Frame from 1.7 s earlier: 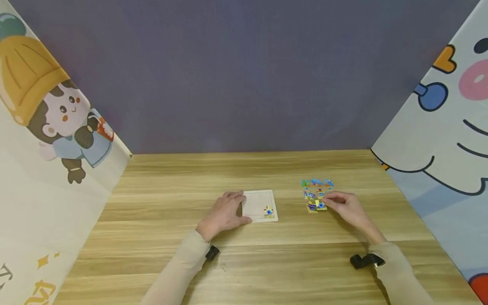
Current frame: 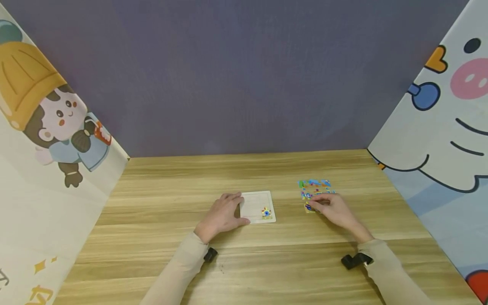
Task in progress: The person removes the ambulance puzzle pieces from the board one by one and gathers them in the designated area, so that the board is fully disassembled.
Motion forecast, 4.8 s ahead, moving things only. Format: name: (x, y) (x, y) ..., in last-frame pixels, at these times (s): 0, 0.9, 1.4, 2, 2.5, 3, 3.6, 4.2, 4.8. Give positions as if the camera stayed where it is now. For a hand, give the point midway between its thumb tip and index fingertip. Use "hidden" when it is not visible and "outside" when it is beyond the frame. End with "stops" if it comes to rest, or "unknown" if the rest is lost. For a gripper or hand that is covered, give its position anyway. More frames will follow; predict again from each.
yellow corner puzzle piece with blue wheel and red spot: (266, 213) (266, 213) (266, 213) (267, 213) (267, 213) (267, 212) (272, 211) (283, 210) (294, 209)
right hand: (312, 203) (283, 205) (269, 209) (267, 212) (267, 210) (269, 208) (274, 207) (285, 205) (297, 204)

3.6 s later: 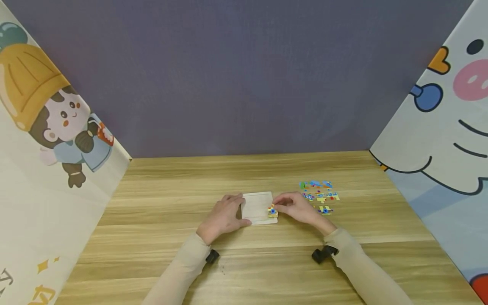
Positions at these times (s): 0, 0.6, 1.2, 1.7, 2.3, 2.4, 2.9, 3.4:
yellow corner puzzle piece with blue wheel and red spot: (273, 212) (284, 211) (295, 210) (305, 208) (321, 208) (324, 207) (336, 207) (340, 208)
right hand: (275, 208) (287, 207) (298, 205) (308, 203) (324, 201) (328, 200) (338, 200) (342, 202)

